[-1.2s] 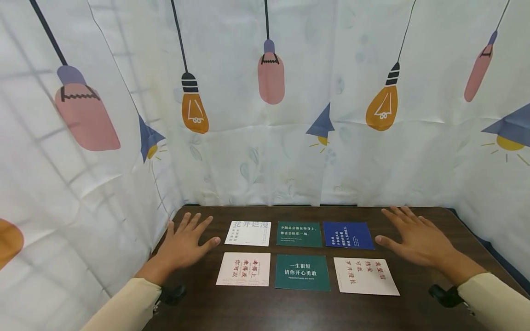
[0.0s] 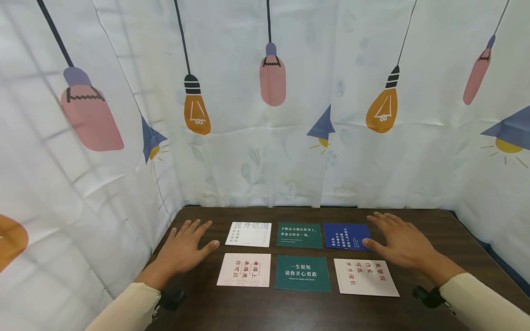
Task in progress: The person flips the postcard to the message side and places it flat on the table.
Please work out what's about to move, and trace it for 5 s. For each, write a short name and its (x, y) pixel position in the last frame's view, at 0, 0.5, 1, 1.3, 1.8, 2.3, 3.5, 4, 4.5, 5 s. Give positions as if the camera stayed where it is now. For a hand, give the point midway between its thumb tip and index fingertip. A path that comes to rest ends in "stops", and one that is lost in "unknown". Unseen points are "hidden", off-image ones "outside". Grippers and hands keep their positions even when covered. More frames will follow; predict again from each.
left hand: (203, 233) (204, 235) (206, 238) (207, 241) (207, 244) (208, 245) (209, 251) (209, 254) stops
right hand: (361, 231) (355, 233) (348, 236) (343, 237) (338, 239) (333, 242) (321, 246) (315, 248) (309, 250) (303, 252)

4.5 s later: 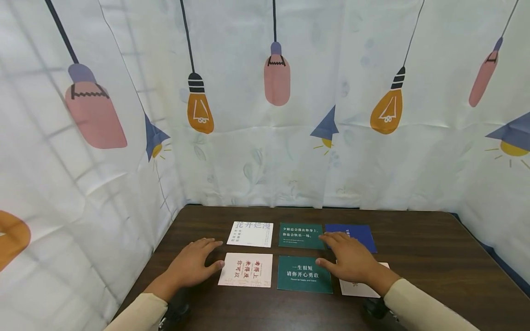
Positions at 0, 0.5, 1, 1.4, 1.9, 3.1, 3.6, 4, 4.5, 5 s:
left hand: (212, 255) (213, 257) (213, 259) (213, 260) (214, 261) (214, 266) stops
right hand: (312, 251) (305, 253) (299, 256) (294, 257) (289, 259) (275, 266) (269, 269) (265, 272) (261, 271) (260, 271)

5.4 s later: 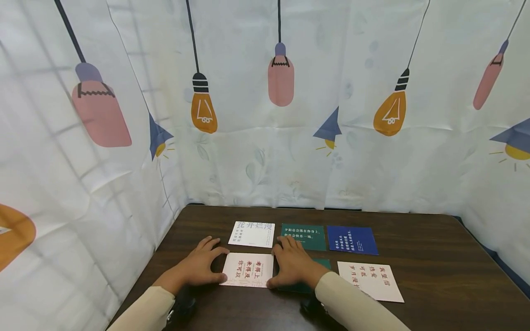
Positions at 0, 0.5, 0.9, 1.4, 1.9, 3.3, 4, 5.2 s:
pale pink postcard with red characters: (248, 270) (248, 269) (247, 268) (247, 263) (246, 258) (245, 261) (246, 263) (246, 269)
left hand: (218, 268) (218, 267) (217, 266) (216, 257) (213, 262) (213, 260) (211, 263) (213, 273)
right hand: (261, 274) (261, 272) (260, 268) (263, 259) (262, 265) (262, 266) (261, 273) (258, 281)

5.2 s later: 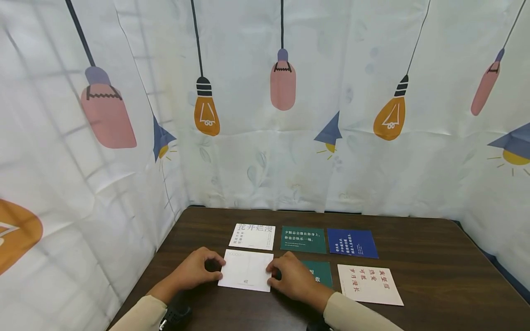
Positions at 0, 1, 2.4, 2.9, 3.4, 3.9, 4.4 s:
left hand: (214, 274) (214, 275) (237, 269) (244, 270) (250, 271) (255, 272) (261, 273)
right hand: (259, 282) (260, 282) (282, 277) (289, 276) (297, 275) (302, 275) (308, 274)

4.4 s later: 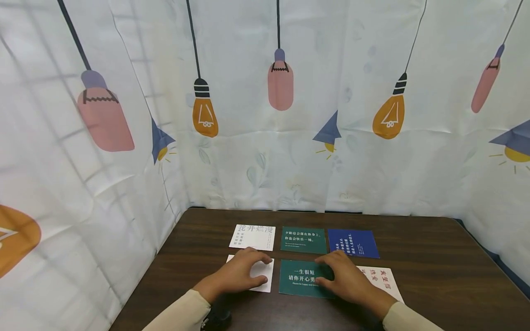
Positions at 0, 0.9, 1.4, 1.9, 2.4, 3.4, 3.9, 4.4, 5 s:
left hand: (261, 274) (272, 276) (277, 275) (278, 275) (278, 272) (278, 268) (273, 271) stops
right hand: (308, 275) (316, 277) (318, 276) (317, 275) (317, 274) (318, 268) (324, 274) stops

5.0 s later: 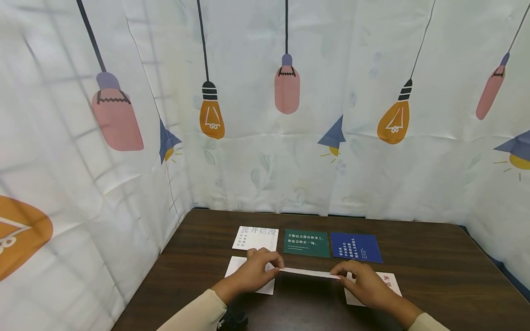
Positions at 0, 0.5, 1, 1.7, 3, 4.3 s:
left hand: (273, 274) (273, 277) (277, 279) (277, 284) (282, 282) (305, 287)
right hand: (327, 280) (327, 279) (325, 283) (324, 290) (328, 288) (346, 287)

